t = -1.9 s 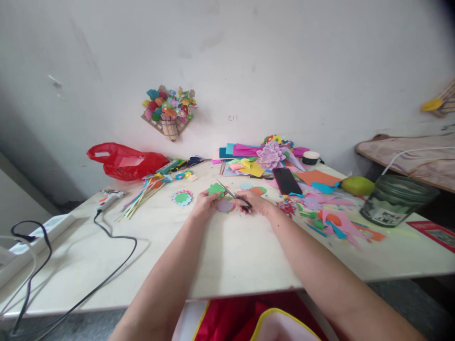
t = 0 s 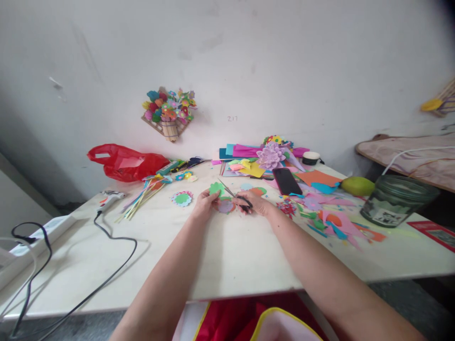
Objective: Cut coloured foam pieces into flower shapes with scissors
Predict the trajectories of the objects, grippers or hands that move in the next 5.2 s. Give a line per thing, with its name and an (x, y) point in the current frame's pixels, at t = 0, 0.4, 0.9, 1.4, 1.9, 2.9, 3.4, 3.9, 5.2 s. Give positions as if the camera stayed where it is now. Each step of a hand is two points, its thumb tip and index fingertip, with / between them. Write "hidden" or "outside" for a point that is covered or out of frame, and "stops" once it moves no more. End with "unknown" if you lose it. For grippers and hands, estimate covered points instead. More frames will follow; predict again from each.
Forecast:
right hand: (232, 202)/(238, 207) (231, 200)/(236, 206) (231, 200)/(237, 206) (231, 201)/(237, 205) (231, 202)/(236, 206) (233, 195)/(234, 196) (232, 196)/(236, 201) (231, 199)/(235, 205) (229, 200)/(234, 205)

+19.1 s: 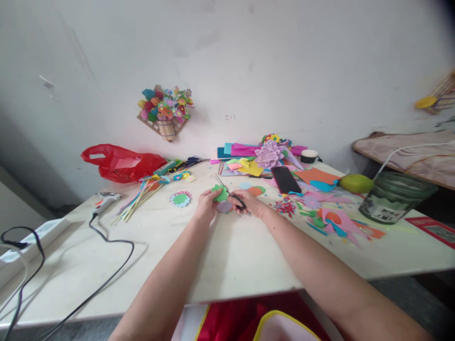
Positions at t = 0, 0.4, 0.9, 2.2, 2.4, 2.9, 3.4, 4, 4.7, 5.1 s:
green foam flower: (220, 193) (220, 194) (220, 194) (222, 194) (224, 195) (227, 197) (225, 194) (224, 197) (229, 203) (225, 200)
left hand: (223, 189)/(220, 188) (223, 189)/(220, 188) (223, 189)/(222, 187) (226, 192)/(223, 192) (227, 192)/(225, 194) (230, 194)/(226, 197) (225, 190)/(223, 193) (225, 191)/(222, 195) (232, 200)/(227, 201) (228, 195)/(222, 197)
right hand: (226, 200)/(231, 203) (225, 201)/(231, 203) (225, 200)/(230, 203) (229, 200)/(231, 196) (230, 199)/(231, 194) (230, 198)/(232, 191) (229, 200)/(232, 197) (231, 198)/(234, 203) (234, 199)/(233, 190) (233, 199)/(232, 191)

